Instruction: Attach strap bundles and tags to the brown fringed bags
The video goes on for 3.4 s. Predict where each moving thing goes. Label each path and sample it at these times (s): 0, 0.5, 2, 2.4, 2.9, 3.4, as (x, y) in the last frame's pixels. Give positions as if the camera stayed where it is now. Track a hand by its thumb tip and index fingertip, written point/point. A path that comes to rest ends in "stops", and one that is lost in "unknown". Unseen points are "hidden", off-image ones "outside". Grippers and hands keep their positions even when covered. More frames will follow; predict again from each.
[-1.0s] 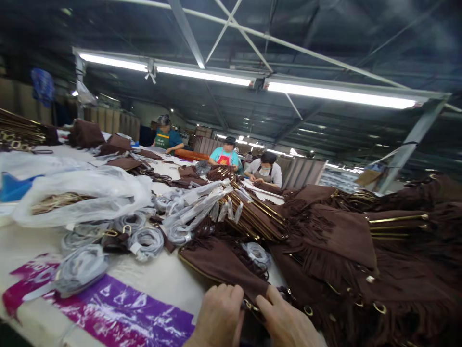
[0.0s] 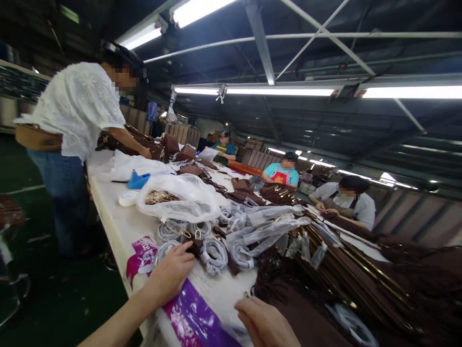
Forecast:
brown fringed bag: (296, 308) (296, 308) (296, 308) outside outside (302, 330)
left hand: (189, 265)/(195, 271) (190, 267)/(195, 271) outside outside (286, 304)/(280, 312) outside
right hand: (237, 305)/(230, 311) (208, 273)/(206, 279) outside outside outside outside

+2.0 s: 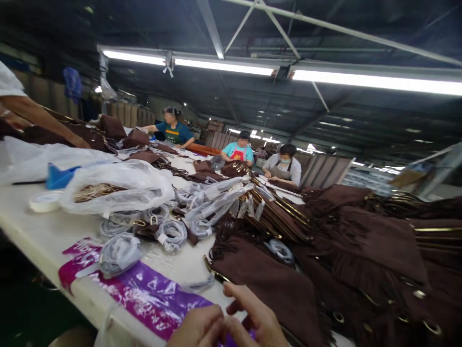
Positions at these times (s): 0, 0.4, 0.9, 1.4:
brown fringed bag: (267, 289) (267, 279) (267, 278) (254, 267)
left hand: (235, 319)/(221, 343) (238, 288)/(242, 283) (234, 254)/(230, 261) (272, 292)/(283, 294)
right hand: (224, 323)/(217, 304) (300, 316)/(294, 331) (285, 303)/(286, 322) (294, 284)/(296, 300)

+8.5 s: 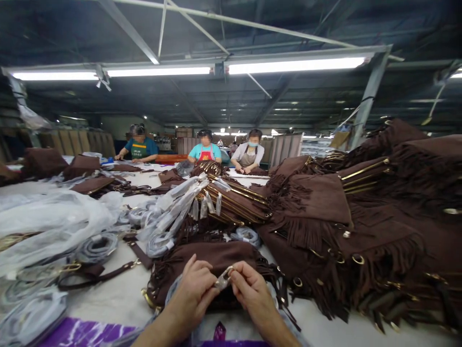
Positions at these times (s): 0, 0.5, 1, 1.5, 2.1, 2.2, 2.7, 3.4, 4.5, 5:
coiled strap bundle in plastic wrap: (180, 301) (182, 302) (185, 298) (188, 297) (205, 308) (204, 307) (203, 313) (206, 312) (201, 305) (199, 305)
left hand: (212, 287)/(213, 298) (228, 279)/(231, 287) (214, 268)/(215, 279) (223, 278)/(230, 280) (227, 260)/(222, 275) (229, 260)/(222, 275) (224, 255)/(216, 269) (239, 266)/(239, 273) (242, 272)/(242, 285) (240, 275)/(241, 289)
right hand: (229, 270)/(230, 281) (233, 268)/(234, 280) (229, 272)/(235, 281) (227, 273)/(231, 279) (242, 270)/(243, 277) (246, 269)/(248, 274) (251, 272)/(246, 269) (249, 271)/(246, 277) (248, 271)/(249, 286) (248, 275)/(249, 292)

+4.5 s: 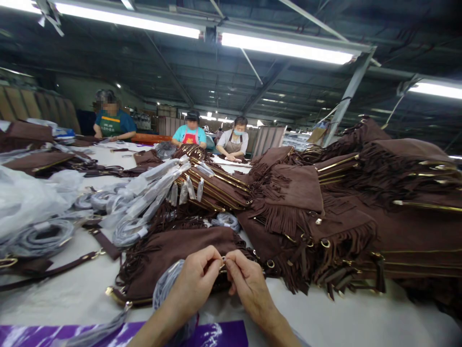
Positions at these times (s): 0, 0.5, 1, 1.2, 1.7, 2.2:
brown fringed bag: (180, 254) (180, 254) (180, 254) (180, 254) (189, 257) (191, 265)
coiled strap bundle in plastic wrap: (173, 299) (172, 299) (167, 296) (171, 309) (173, 301) (176, 340)
left hand: (221, 261)/(219, 274) (218, 264)/(218, 278) (216, 266)/(217, 279) (203, 259)/(212, 262) (154, 294)/(167, 284) (160, 266)/(162, 272)
right hand: (227, 259)/(226, 274) (226, 263)/(226, 280) (222, 264)/(224, 281) (222, 272)/(214, 269) outside/(168, 319) outside/(169, 331)

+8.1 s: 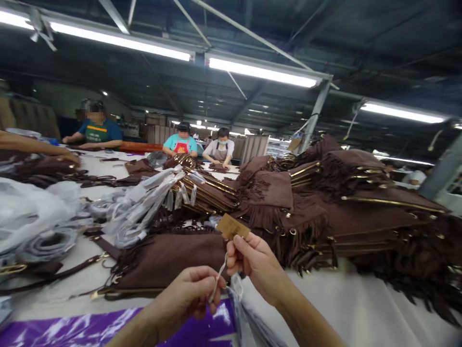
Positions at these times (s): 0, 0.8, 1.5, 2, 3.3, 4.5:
brown paper tag with string: (232, 229) (263, 308) (250, 335) outside (230, 330) (219, 288)
left hand: (221, 275)/(221, 285) (248, 269)/(252, 278) (210, 294)/(212, 297) (193, 305)/(202, 310) (202, 276)/(203, 286) (214, 277)/(212, 287)
right hand: (233, 235)/(228, 244) (256, 270)/(256, 286) (200, 332)/(192, 328) (228, 305)/(227, 324) (220, 293)/(214, 297) (220, 272)/(219, 282)

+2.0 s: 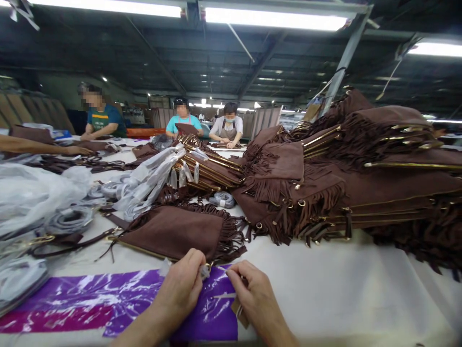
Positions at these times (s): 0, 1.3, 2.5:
brown paper tag with string: (240, 310) (231, 291) (221, 256)
left hand: (197, 270)/(205, 274) (204, 246)/(205, 254) (215, 247)/(213, 255)
right hand: (229, 271)/(229, 285) (222, 260)/(216, 264) (222, 243)/(221, 251)

